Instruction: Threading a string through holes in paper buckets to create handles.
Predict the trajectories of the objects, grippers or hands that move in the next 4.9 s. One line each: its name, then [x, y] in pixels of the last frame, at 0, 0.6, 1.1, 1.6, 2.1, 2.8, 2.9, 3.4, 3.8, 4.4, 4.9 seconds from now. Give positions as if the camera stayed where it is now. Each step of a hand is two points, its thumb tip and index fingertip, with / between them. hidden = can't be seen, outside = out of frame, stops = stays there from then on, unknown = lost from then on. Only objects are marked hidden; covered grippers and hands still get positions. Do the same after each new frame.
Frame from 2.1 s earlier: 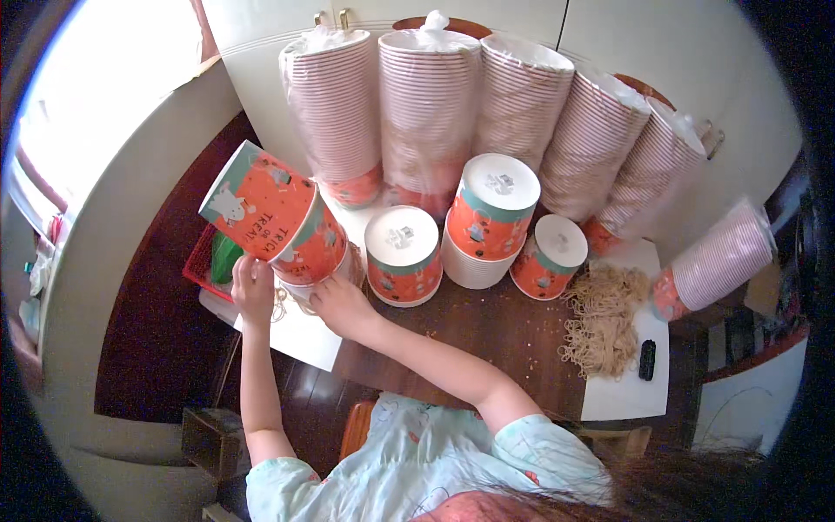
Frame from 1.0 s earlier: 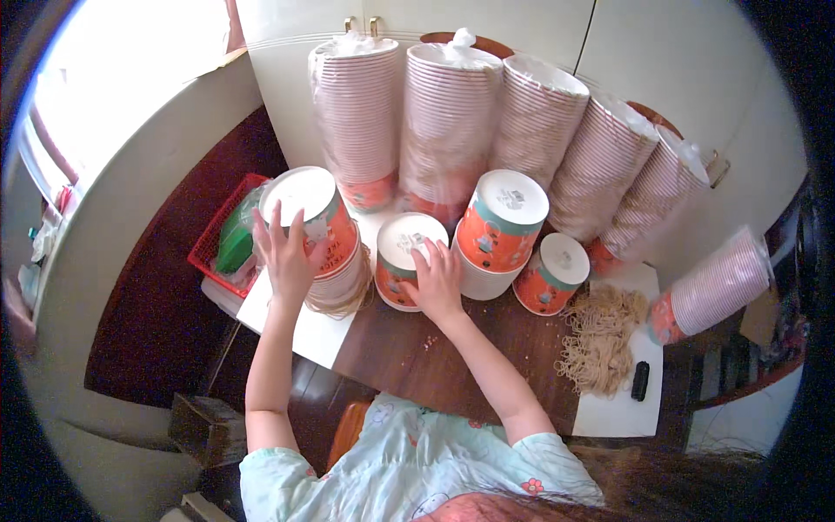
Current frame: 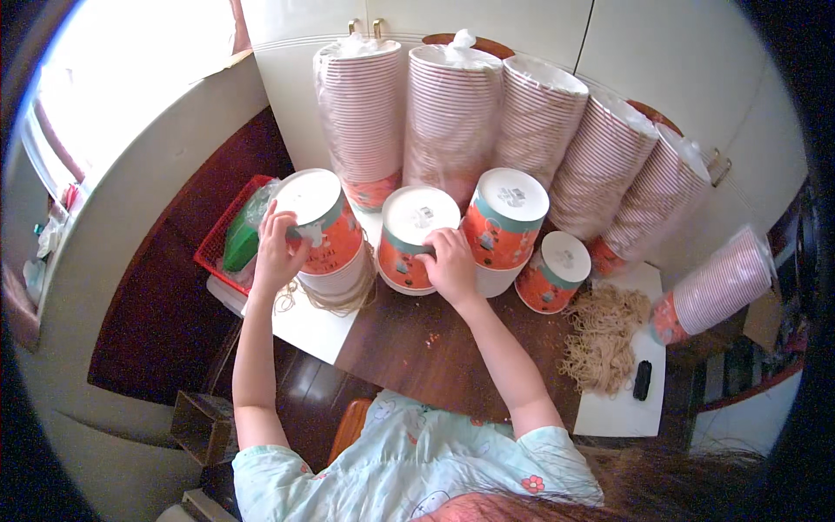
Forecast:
orange paper bucket with white interior: [417, 236] [437, 221] [492, 326] [492, 376] [477, 370] [478, 359] [475, 357] [479, 358] [478, 360] [492, 351] [495, 351]
left hand: [306, 240]/[295, 222] [400, 315]/[390, 292] [423, 316]/[434, 294] [445, 389]/[444, 355] [423, 385]/[417, 360] [479, 362]/[486, 329] [500, 392]/[509, 356] [513, 404]/[523, 359] [512, 404]/[523, 362] [508, 390]/[517, 363] [460, 349]/[462, 330]
right hand: [422, 254]/[432, 241] [480, 253]/[497, 241] [540, 336]/[526, 323] [523, 362]/[519, 348] [533, 373]/[525, 349] [528, 362]/[522, 350] [526, 362]/[521, 350] [528, 368]/[521, 356] [521, 371]/[521, 365] [558, 375]/[562, 378] [565, 369]/[569, 369]

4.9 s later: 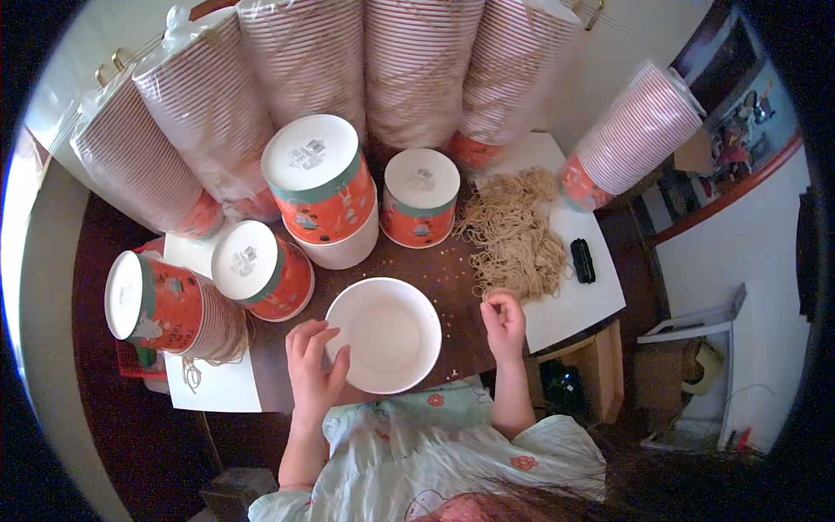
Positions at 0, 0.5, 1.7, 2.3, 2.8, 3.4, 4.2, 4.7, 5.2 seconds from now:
piece of tan string: [488, 298] [453, 312] [424, 342] [419, 323] [426, 319] [422, 315] [347, 344] [336, 340] [338, 343]
left hand: [346, 351]/[334, 334] [380, 352]/[382, 337] [428, 350]/[424, 336] [352, 331]/[348, 326] [328, 333]/[324, 331] [332, 345]/[326, 342] [344, 351]/[334, 349] [324, 348]/[321, 335] [329, 352]/[329, 338]
right hand: [481, 303]/[486, 301] [461, 321]/[461, 317] [434, 337]/[434, 332] [501, 310]/[502, 303] [559, 292]/[557, 286] [540, 271]/[547, 261] [352, 343]/[352, 337] [347, 348]/[344, 341] [348, 349]/[347, 344]

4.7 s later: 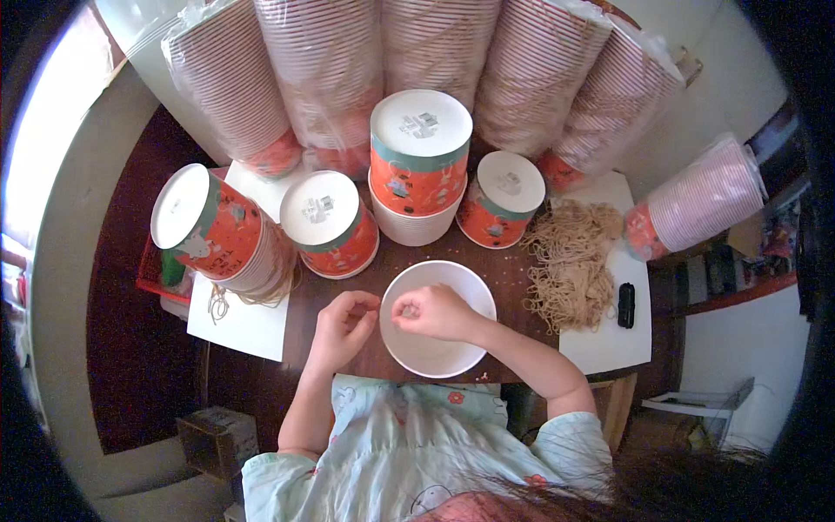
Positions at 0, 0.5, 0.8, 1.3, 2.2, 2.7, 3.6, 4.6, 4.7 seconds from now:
piece of tan string: [389, 311] [387, 315] [386, 315] [386, 317] [369, 319] [394, 311] [379, 314] [375, 309] [376, 308]
left hand: [375, 315]/[375, 302] [375, 321]/[379, 307] [372, 323]/[378, 310] [379, 329]/[379, 318] [346, 316]/[346, 319] [391, 307]/[395, 304] [371, 309]/[366, 306] [374, 328]/[367, 316] [377, 329]/[369, 315]
right hand: [398, 321]/[396, 314] [396, 323]/[395, 318] [394, 321]/[395, 319] [392, 319]/[394, 318] [403, 326]/[402, 316] [414, 314]/[407, 303] [391, 334]/[395, 330] [386, 315]/[387, 312] [386, 315]/[386, 312]

